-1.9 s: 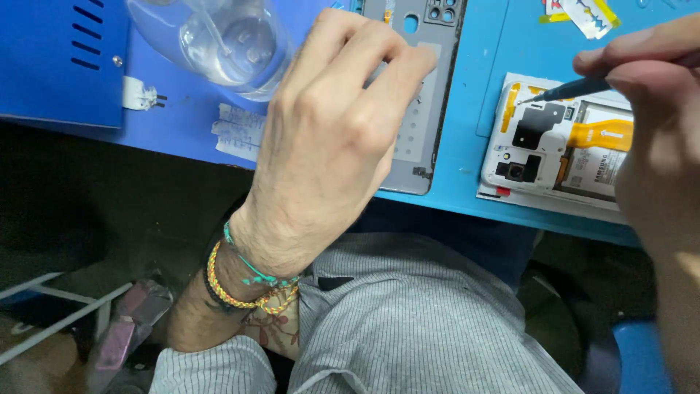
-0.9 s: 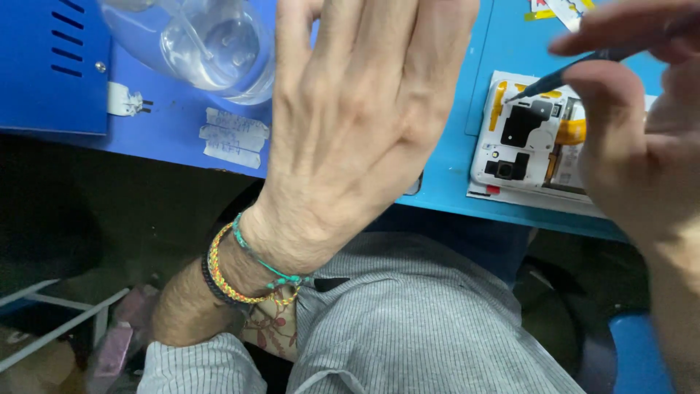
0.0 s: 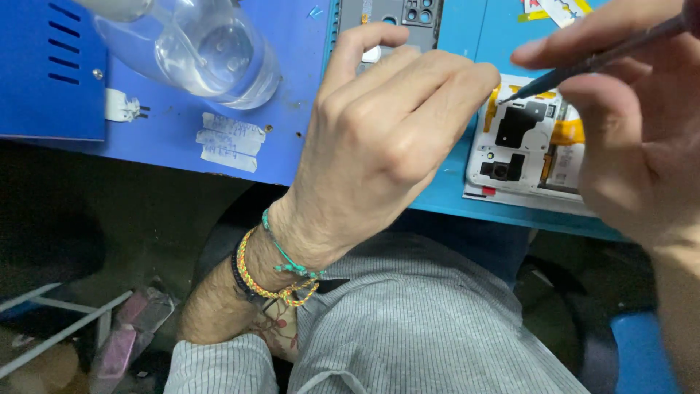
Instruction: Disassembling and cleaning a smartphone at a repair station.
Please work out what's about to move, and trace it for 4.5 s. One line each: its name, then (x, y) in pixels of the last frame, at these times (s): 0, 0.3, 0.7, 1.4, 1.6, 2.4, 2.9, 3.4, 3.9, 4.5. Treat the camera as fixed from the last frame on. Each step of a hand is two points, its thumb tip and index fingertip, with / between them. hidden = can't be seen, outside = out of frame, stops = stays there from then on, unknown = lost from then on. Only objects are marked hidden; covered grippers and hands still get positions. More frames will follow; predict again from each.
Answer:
dark precision screwdriver with silver cap: (602, 59) (595, 76) (601, 63) (669, 137) (670, 138) (642, 177) (621, 185) (619, 176) (614, 159) (621, 167)
left hand: (455, 76)/(484, 83) (468, 72)/(478, 97) (481, 80)/(484, 100) (572, 131)/(565, 134) (577, 129)/(571, 135) (565, 180)/(524, 182) (434, 109)/(441, 65) (359, 65)/(369, 90) (389, 77)/(387, 127) (438, 84)/(397, 91)
right hand: (582, 61)/(554, 43) (562, 77)/(576, 38) (538, 64)/(590, 35) (699, 139)/(672, 139) outside/(661, 120) (572, 176)/(601, 154) (603, 203)/(609, 175) (642, 170)/(584, 154) (626, 167)/(599, 153) (640, 198)/(613, 126)

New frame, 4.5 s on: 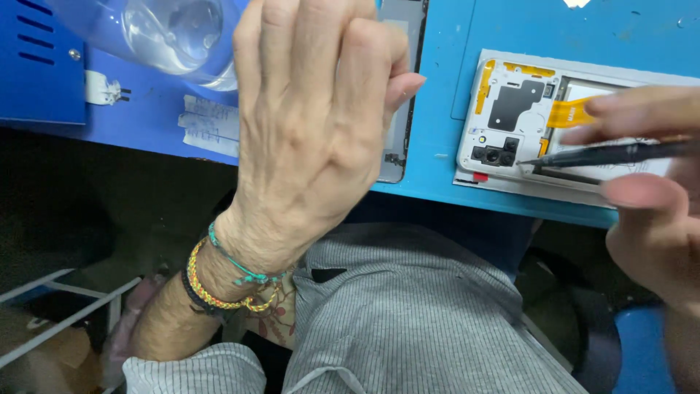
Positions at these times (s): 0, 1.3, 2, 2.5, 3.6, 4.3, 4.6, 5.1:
dark precision screwdriver with silver cap: (623, 154) (660, 160) (654, 161) (662, 168) (621, 173) (612, 176) (613, 174) (618, 184)
left hand: (417, 59)/(376, 68) (544, 126)/(533, 153) (559, 130)/(548, 161) (560, 131)/(548, 165) (332, 45)/(364, 10) (340, 59)/(342, 106) (344, 57)/(357, 100) (326, 55)/(346, 75)
right hand: (642, 187)/(617, 110) (699, 175)/(658, 144) (688, 169)/(652, 173) outside/(632, 153) (605, 198)/(619, 193) (610, 177)/(577, 148) (607, 168)/(559, 163) (596, 204)/(598, 197)

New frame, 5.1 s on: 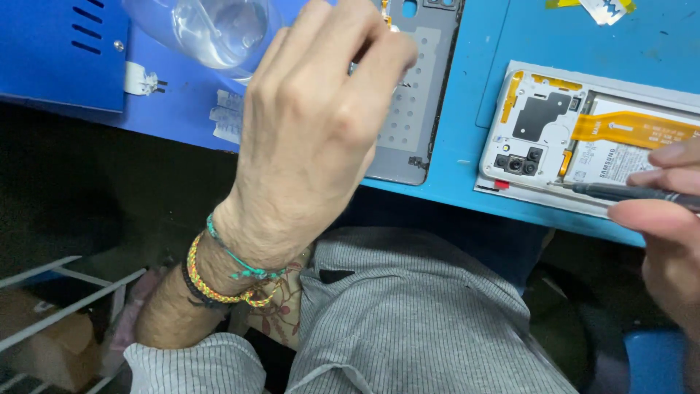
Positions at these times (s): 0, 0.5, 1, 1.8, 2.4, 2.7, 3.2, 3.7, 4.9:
dark precision screwdriver with silver cap: (643, 195) (642, 188) (641, 184) (628, 112) (626, 123) (624, 126) (599, 116) (604, 152) (622, 138)
left hand: (369, 52)/(388, 71) (418, 57)/(407, 117) (418, 39)/(424, 60) (515, 114)/(502, 129) (543, 180)/(506, 136) (539, 166)/(501, 133) (335, 56)/(361, 48) (347, 53)/(369, 94) (369, 38)/(392, 78)
right hand: (619, 214)/(622, 207) (642, 199)/(630, 194) (633, 164)/(609, 153) (687, 116)/(624, 102) (601, 119)/(578, 128) (557, 120)/(593, 106) (625, 116)/(583, 77) (551, 142)/(580, 132) (560, 154)/(553, 147)

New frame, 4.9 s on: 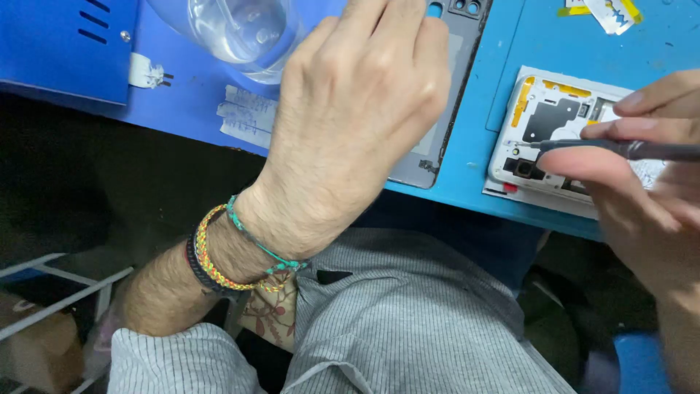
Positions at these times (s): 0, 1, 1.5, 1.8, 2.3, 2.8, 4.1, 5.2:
dark precision screwdriver with silver cap: (623, 149) (645, 107) (653, 97) (664, 100) (658, 67) (656, 64) (641, 49) (643, 50)
left hand: (385, 43)/(408, 83) (449, 76)/(465, 120) (546, 98)/(528, 113) (549, 94)/(544, 116) (590, 134)/(560, 97) (581, 156)/(551, 78) (420, 38)/(433, 65) (443, 75)/(476, 103)
right hand: (562, 163)/(557, 156) (683, 114)/(649, 90) outside/(659, 76) outside/(671, 79) (669, 63)/(650, 52) (649, 65)/(621, 51) (637, 54)/(616, 39) (634, 55)/(605, 44)

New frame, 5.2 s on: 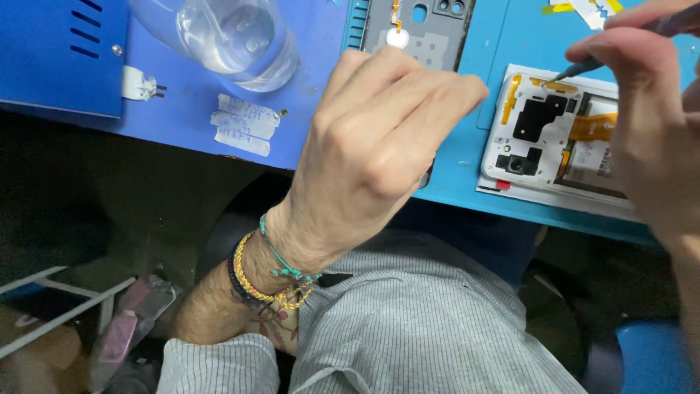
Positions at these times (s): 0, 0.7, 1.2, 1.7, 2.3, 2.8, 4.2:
dark precision screwdriver with silver cap: (629, 44) (616, 122) (605, 145) (595, 152) (592, 160) (567, 173) (569, 163)
left hand: (432, 77)/(466, 103) (519, 130)/(501, 137) (471, 110)/(476, 151) (530, 163)/(473, 181) (522, 221)/(479, 200) (602, 137)/(571, 157) (600, 166)/(619, 161)
right hand: (620, 49)/(592, 39) (639, 127)/(618, 126) (522, 157)/(555, 128) (568, 129)/(551, 143) (569, 149)/(553, 148) (539, 186)/(551, 144) (581, 90)/(562, 145)

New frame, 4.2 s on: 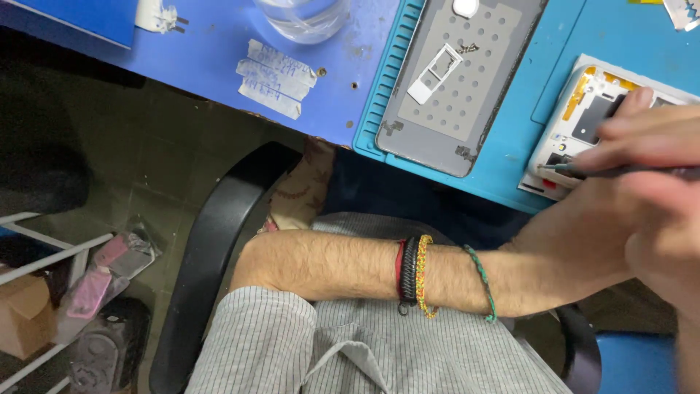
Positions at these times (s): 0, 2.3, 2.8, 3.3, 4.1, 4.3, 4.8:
dark precision screwdriver with silver cap: (623, 172) outside outside outside outside outside outside
left hand: (629, 179)/(650, 177) outside/(697, 109) outside outside (678, 141)/(665, 139) (674, 143)/(658, 140) (685, 148)/(674, 150)
right hand: (657, 94)/(618, 151) (690, 104)/(683, 97) unknown

